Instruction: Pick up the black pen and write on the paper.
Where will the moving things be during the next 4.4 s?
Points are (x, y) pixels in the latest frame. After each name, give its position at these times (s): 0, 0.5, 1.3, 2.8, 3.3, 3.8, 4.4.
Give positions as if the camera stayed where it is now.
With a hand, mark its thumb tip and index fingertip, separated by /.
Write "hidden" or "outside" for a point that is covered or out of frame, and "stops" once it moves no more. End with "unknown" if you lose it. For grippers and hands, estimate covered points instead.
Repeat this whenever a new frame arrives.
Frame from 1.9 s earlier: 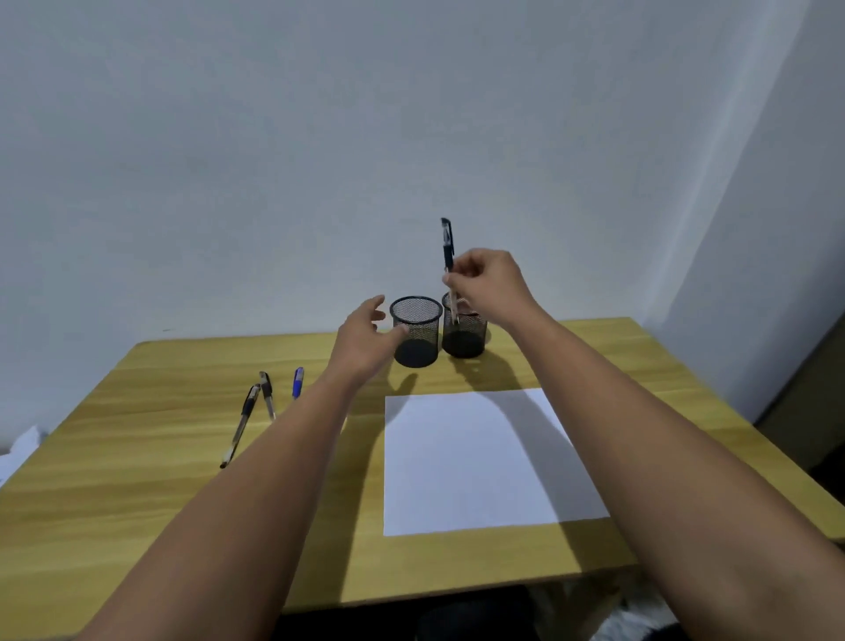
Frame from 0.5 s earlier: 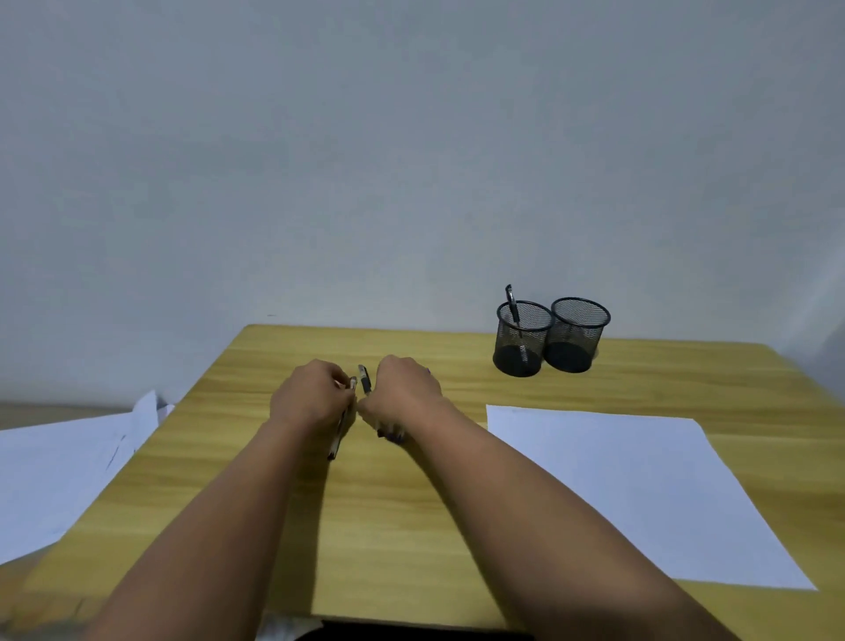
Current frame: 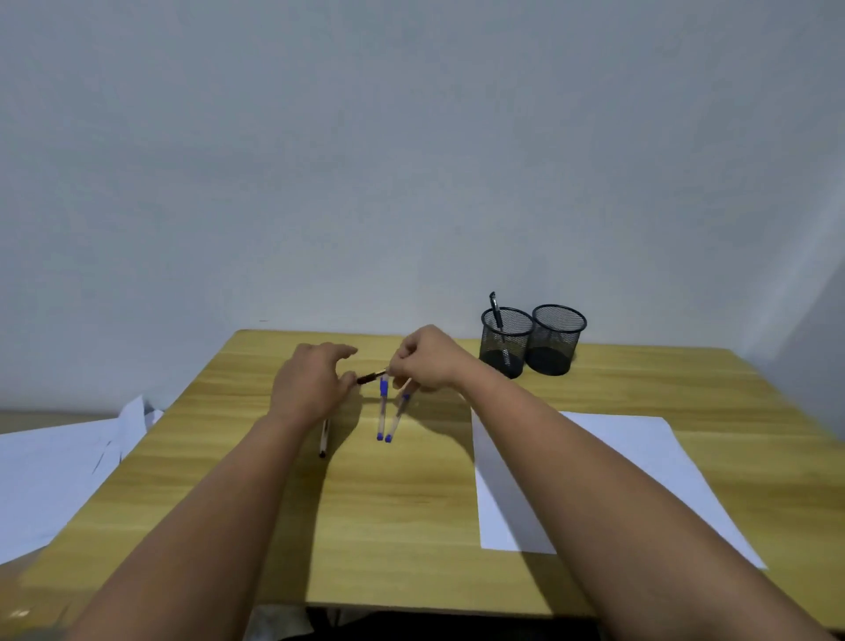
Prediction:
black pen: (388, 373) (527, 317) (513, 332) (582, 400) (579, 389) (563, 397) (560, 398)
black pen cap: (415, 361) (492, 344) hidden hidden (428, 409) stops
left hand: (354, 372)/(353, 346) (490, 349)/(478, 367) (496, 346)/(504, 373) (476, 414)/(468, 401) (501, 448)/(491, 417) (502, 447)/(482, 430) (503, 448)/(486, 423)
right hand: (395, 369)/(398, 376) (504, 315)/(495, 336) (496, 329)/(490, 341) (558, 395)/(555, 402) (543, 376)/(548, 400) (530, 389)/(540, 414) (526, 391)/(534, 415)

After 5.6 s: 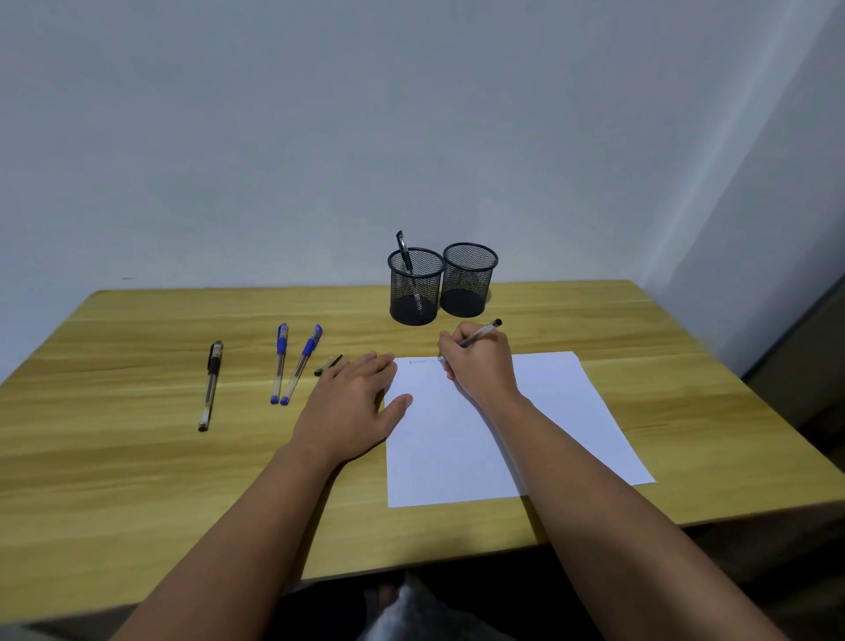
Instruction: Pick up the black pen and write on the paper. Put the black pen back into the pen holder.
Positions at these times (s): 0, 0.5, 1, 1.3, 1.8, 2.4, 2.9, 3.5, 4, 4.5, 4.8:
black pen: (471, 338) (477, 337) (477, 336) (477, 336) (508, 328) (466, 307) (429, 330) (444, 325) (456, 312) (441, 207) (428, 234)
black pen cap: (327, 365) (327, 365) (327, 365) (327, 365) (327, 365) (340, 355) (350, 347) (389, 324) (422, 281) (440, 172) (425, 205)
left hand: (408, 396)/(395, 373) (408, 396)/(396, 369) (408, 397)/(393, 378) (408, 397)/(391, 379) (407, 396)/(394, 372) (340, 356)/(335, 340) (343, 347)/(354, 343) (375, 328)/(386, 320) (421, 271)/(420, 254) (435, 283)/(374, 241) (438, 286)/(408, 257)
right hand: (446, 337)/(457, 362) (452, 335)/(463, 361) (456, 338)/(471, 357) (459, 338)/(476, 356) (480, 324)/(482, 341) (448, 282)/(436, 306) (421, 322)/(421, 331) (438, 315)/(432, 319) (447, 316)/(445, 309) (439, 227)/(441, 212) (425, 250)/(430, 241)

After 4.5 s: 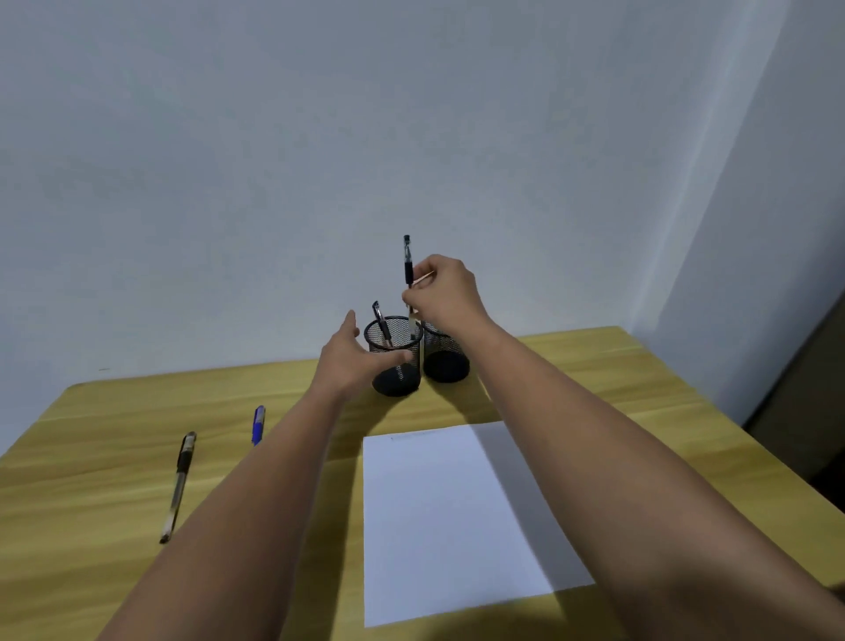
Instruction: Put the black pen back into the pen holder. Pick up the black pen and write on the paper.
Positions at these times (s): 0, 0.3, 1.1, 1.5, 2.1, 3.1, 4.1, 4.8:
black pen: (409, 282) (401, 306) (395, 330) (392, 341) stops
black pen: (178, 486) (178, 486) (178, 486) (178, 486) (215, 411) (402, 344) (497, 379) (479, 405)
black pen cap: (407, 247) (398, 276) (388, 300) (384, 312) stops
left hand: (411, 355)/(350, 314) (415, 357)/(385, 328) (249, 370)/(249, 352) (166, 454)/(189, 424) (176, 430)/(188, 419) (382, 371)/(393, 388) (361, 437)/(358, 416) (388, 480)/(377, 446)
right hand: (411, 299)/(411, 285) (401, 320)/(405, 311) (306, 341)/(303, 337) (179, 473)/(205, 471) (222, 404)/(235, 412) (401, 344)/(392, 361) (467, 373)/(472, 391) (450, 408)/(461, 426)

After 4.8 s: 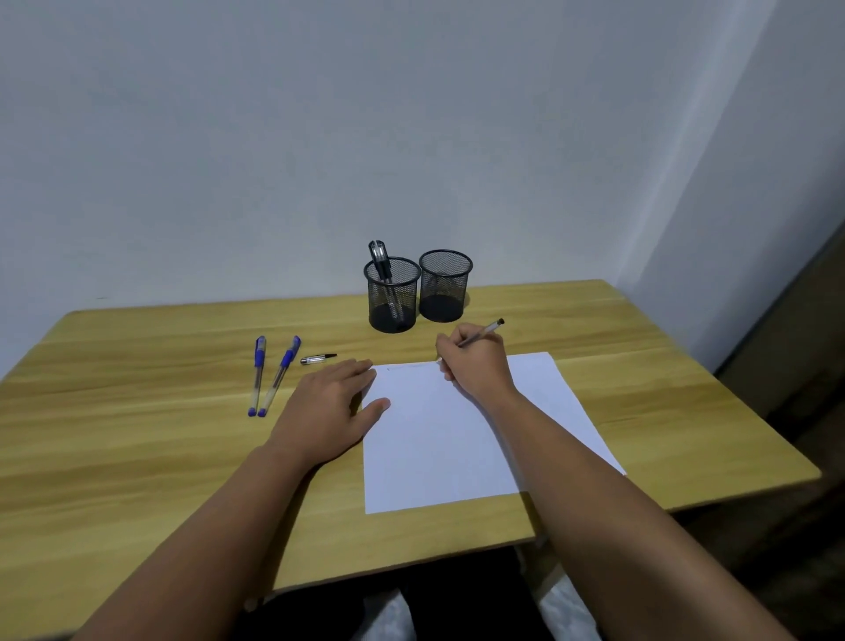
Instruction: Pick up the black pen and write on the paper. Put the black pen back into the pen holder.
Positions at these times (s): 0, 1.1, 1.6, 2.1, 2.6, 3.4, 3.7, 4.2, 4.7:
black pen: (470, 340) (467, 342) (468, 342) (474, 339) (471, 340) (491, 328) (540, 309) (517, 297) (444, 318)
black pen cap: (317, 358) (317, 358) (317, 358) (317, 358) (317, 358) (317, 358) (317, 358) (320, 358) (336, 339)
left hand: (384, 401)/(374, 375) (384, 402)/(370, 367) (383, 402)/(368, 368) (383, 402)/(368, 367) (383, 403)/(369, 369) (384, 402)/(369, 368) (384, 404)/(370, 372) (314, 365)/(317, 355) (320, 341)/(330, 338)
right hand: (443, 343)/(453, 360) (442, 344)/(457, 365) (442, 345)/(460, 365) (455, 342)/(467, 360) (451, 343)/(461, 362) (464, 341)/(472, 349) (501, 293)/(514, 319) (494, 280)/(493, 296) (435, 316)/(429, 320)

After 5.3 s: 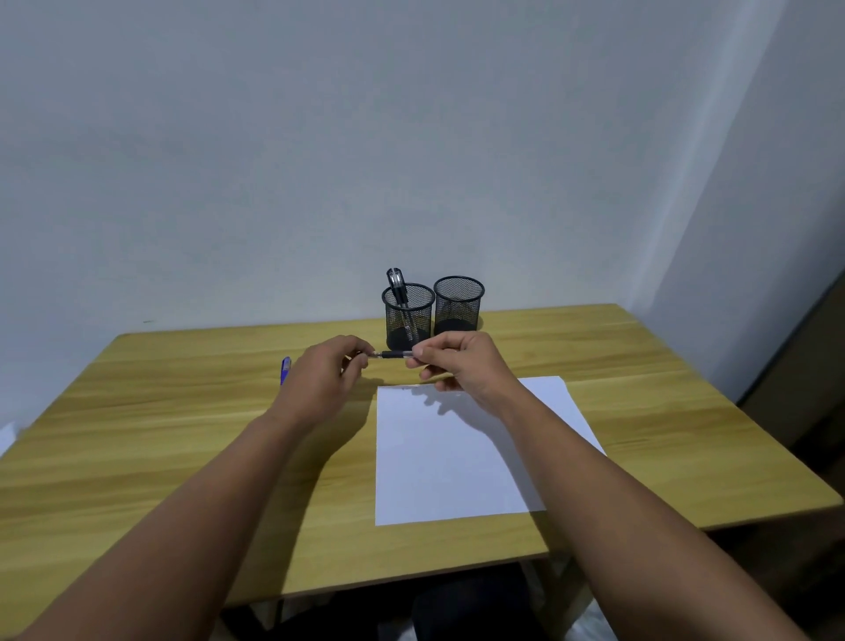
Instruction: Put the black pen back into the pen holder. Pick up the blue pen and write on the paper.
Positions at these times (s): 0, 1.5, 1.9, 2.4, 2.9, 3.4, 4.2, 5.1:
black pen: (417, 353) (404, 305) stops
blue pen: hidden hidden (301, 393) (337, 342) (436, 306) (453, 312) (528, 342) (506, 367)
black pen cap: (366, 354) hidden (407, 275) stops
blue pen cap: hidden hidden (315, 361) (300, 331) (400, 324) (380, 347) (352, 378) (356, 378)
left hand: (361, 357)/(373, 357) (367, 310)/(354, 290) (293, 365)/(295, 360) (311, 368)/(311, 340) (404, 329)/(390, 345) (429, 327)/(416, 356) (354, 383)/(336, 379) (401, 423)/(389, 392)
right hand: (418, 353)/(416, 355) (402, 276)/(399, 283) (295, 386)/(325, 384) (339, 347)/(350, 353) (433, 292)/(436, 309) (454, 300)/(446, 317) (513, 336)/(511, 347) (472, 366)/(489, 385)

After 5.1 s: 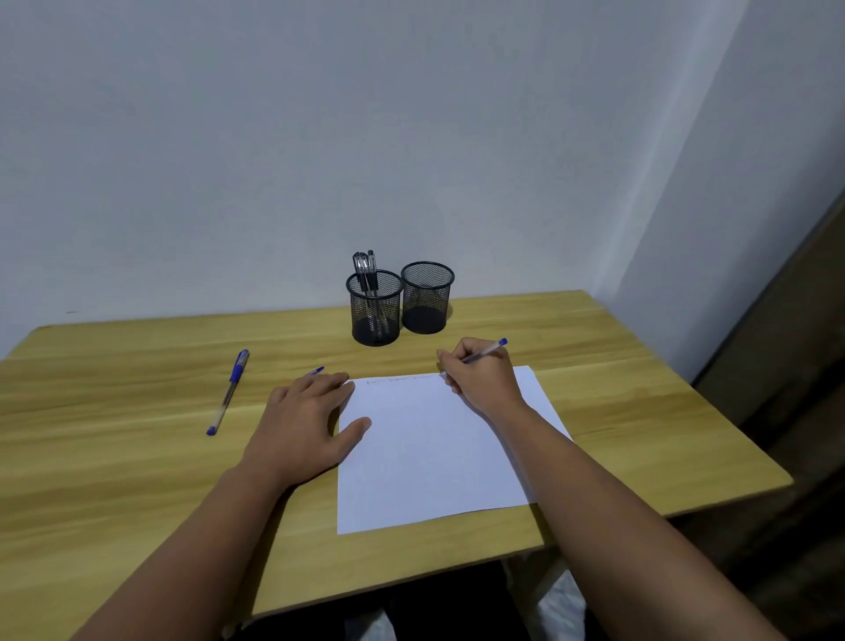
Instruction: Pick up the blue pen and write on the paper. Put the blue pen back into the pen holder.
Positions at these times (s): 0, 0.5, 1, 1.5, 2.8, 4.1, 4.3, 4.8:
blue pen: (475, 357) (475, 356) (478, 355) (478, 354) (441, 327) (407, 328) (409, 332) (467, 238)
blue pen cap: (316, 371) (316, 371) (316, 371) (316, 371) (311, 374) (354, 317) (368, 325) (468, 193)
left hand: (364, 420)/(352, 387) (364, 421)/(351, 389) (364, 421)/(352, 388) (364, 422)/(352, 389) (304, 372)/(302, 372) (332, 316)/(344, 319) (359, 316)/(362, 335) (424, 226)/(408, 213)
right hand: (440, 356)/(458, 376) (444, 355)/(461, 378) (455, 358)/(469, 378) (457, 361)/(475, 375) (435, 319)/(426, 322) (416, 334)/(416, 332) (412, 336)/(412, 336) (462, 255)/(465, 247)

